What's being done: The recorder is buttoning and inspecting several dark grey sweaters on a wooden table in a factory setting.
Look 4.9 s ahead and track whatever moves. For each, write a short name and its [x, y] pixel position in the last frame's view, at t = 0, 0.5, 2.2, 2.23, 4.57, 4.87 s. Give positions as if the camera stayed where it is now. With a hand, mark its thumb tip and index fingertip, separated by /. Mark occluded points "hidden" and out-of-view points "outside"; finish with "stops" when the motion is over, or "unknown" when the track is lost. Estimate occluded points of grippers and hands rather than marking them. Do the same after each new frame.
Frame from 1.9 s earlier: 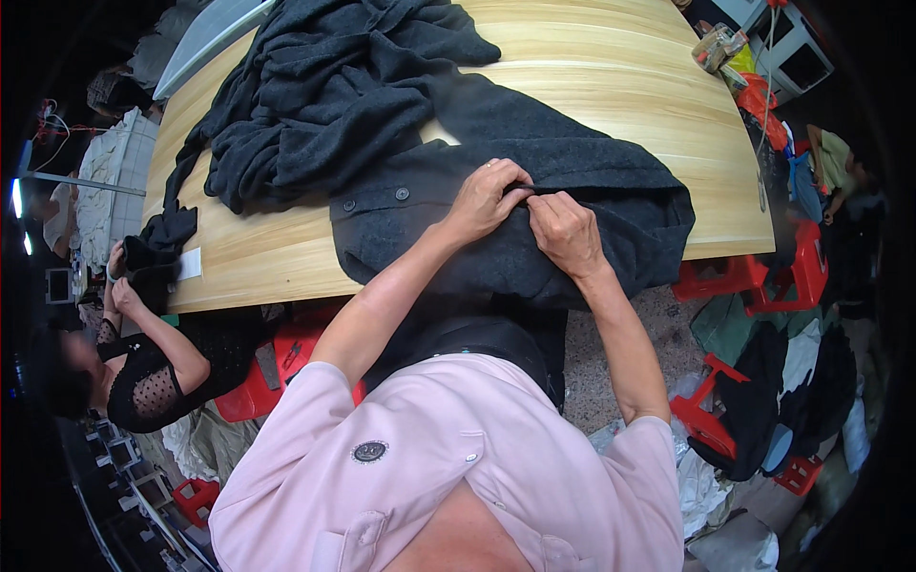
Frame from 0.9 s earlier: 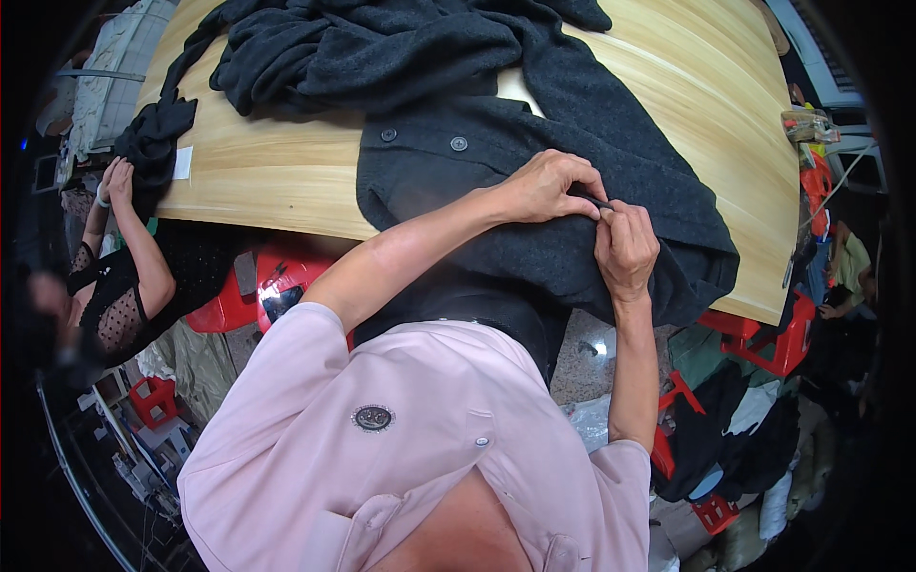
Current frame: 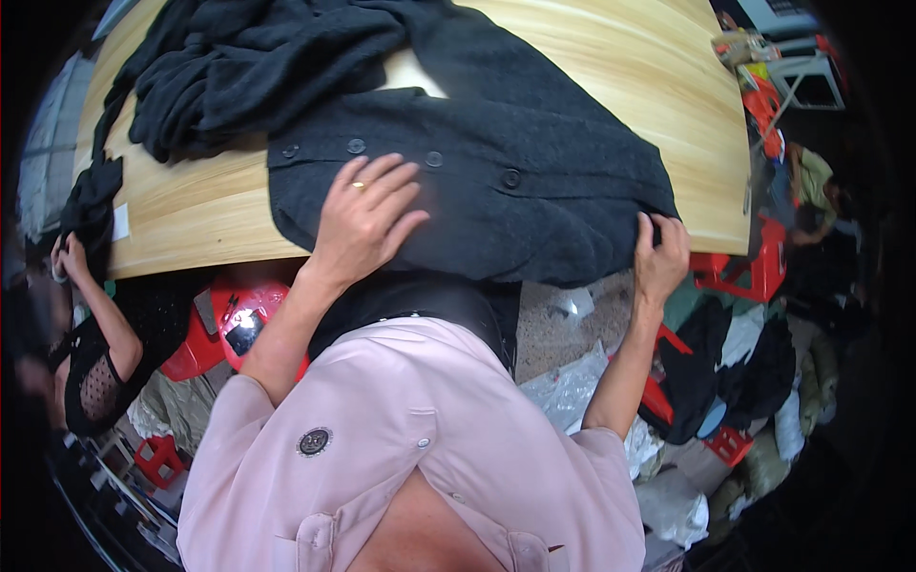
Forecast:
dark grey buttoned cardigan: [479, 186] [464, 192] [119, 167] stops
dark grey buttoned cardigan: [243, 79] [243, 79] [294, 16] [300, 17] [549, 150] [531, 139]
left hand: [416, 216]/[414, 180] [356, 177]/[312, 146] [213, 180]/[163, 164] [216, 173]/[168, 151] [393, 116]/[380, 108] [351, 181]/[364, 157]
right hand: [647, 216]/[660, 215] [556, 217]/[569, 140] [211, 120]/[193, 71] [212, 124]/[194, 79] [683, 224]/[701, 244] [689, 229]/[707, 244]

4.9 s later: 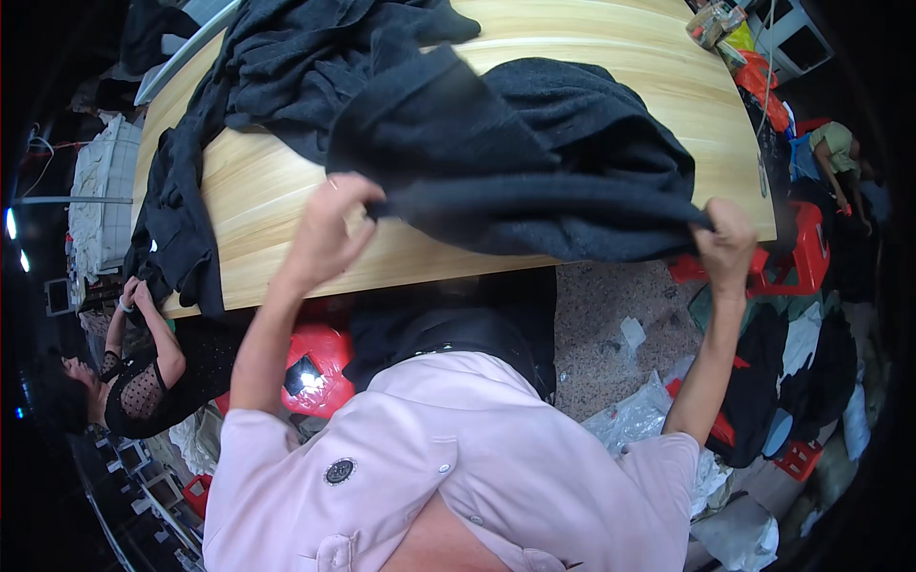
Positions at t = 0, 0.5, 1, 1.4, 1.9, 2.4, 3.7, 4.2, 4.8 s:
dark grey buttoned cardigan: [530, 164] [567, 193] [591, 192] [582, 207] [552, 209] outside [536, 129] [545, 127] [536, 147]
left hand: [367, 215]/[374, 192] [460, 292]/[437, 273] [488, 259]/[497, 232] [470, 105]/[494, 113] [416, 142]/[412, 132] unknown
right hand: [694, 214]/[715, 223] [733, 238]/[735, 211] [654, 305]/[665, 293] [679, 330]/[690, 314] [743, 250]/[733, 241] unknown

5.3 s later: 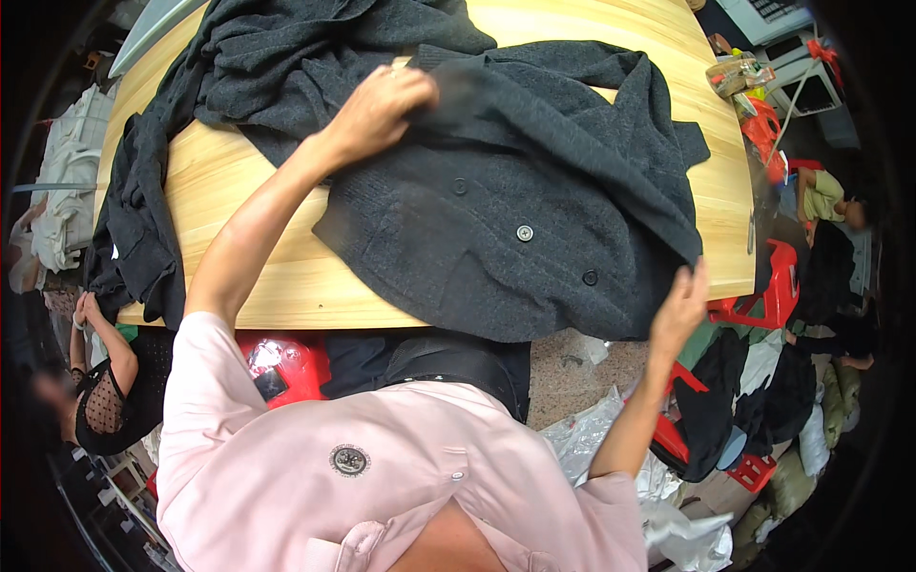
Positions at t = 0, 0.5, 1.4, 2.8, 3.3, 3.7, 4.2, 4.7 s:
dark grey buttoned cardigan: [530, 200] [533, 183] [505, 207] [515, 204] [516, 182] [518, 194] [502, 199] [499, 206]
left hand: [395, 113]/[424, 103] [368, 201]/[392, 172] [385, 222]/[394, 212] [379, 214]/[377, 207] [377, 219]/[377, 215] [381, 255]/[379, 241] [376, 236]/[374, 224] [361, 249]/[371, 238]
right hand: [681, 269]/[699, 257] [657, 176]/[676, 144] [412, 261]/[415, 255] [399, 248]/[394, 231] [388, 240]/[381, 234] [384, 249]/[387, 246] [395, 231]/[399, 239] [456, 233]/[462, 221]

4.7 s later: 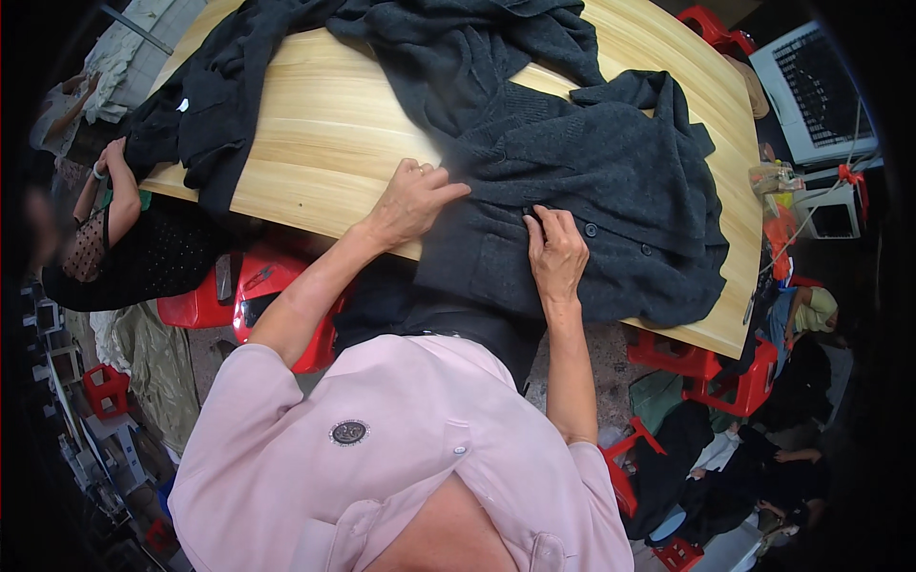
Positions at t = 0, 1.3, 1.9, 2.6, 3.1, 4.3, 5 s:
dark grey buttoned cardigan: [575, 207] [606, 206] [597, 209] [588, 216] [609, 212] [621, 208] [613, 211]
left hand: [445, 199]/[458, 194] [500, 191]/[505, 190] [490, 202]/[493, 197] [503, 223]/[505, 212] [555, 209]/[567, 206] [545, 194]/[551, 196] [551, 207]/[551, 208]
right hand: [530, 218]/[539, 209] [510, 214]/[516, 209] [503, 215]/[514, 222] [643, 235]/[638, 233] [563, 230]/[563, 229] [557, 228]/[564, 227] [566, 231]/[573, 228]

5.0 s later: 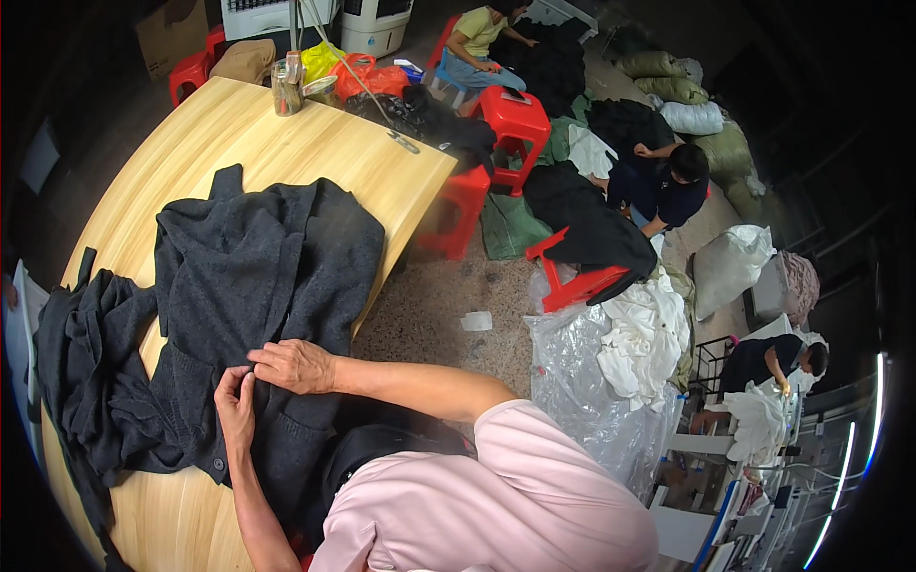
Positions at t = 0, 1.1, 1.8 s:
dark grey buttoned cardigan: [258, 315] [258, 335] [254, 329]
left hand: [250, 375]/[252, 374] [269, 386]/[268, 378] [290, 339]/[283, 331]
right hand: [265, 375]/[263, 366] [288, 353]/[283, 348] [314, 320]/[303, 307]

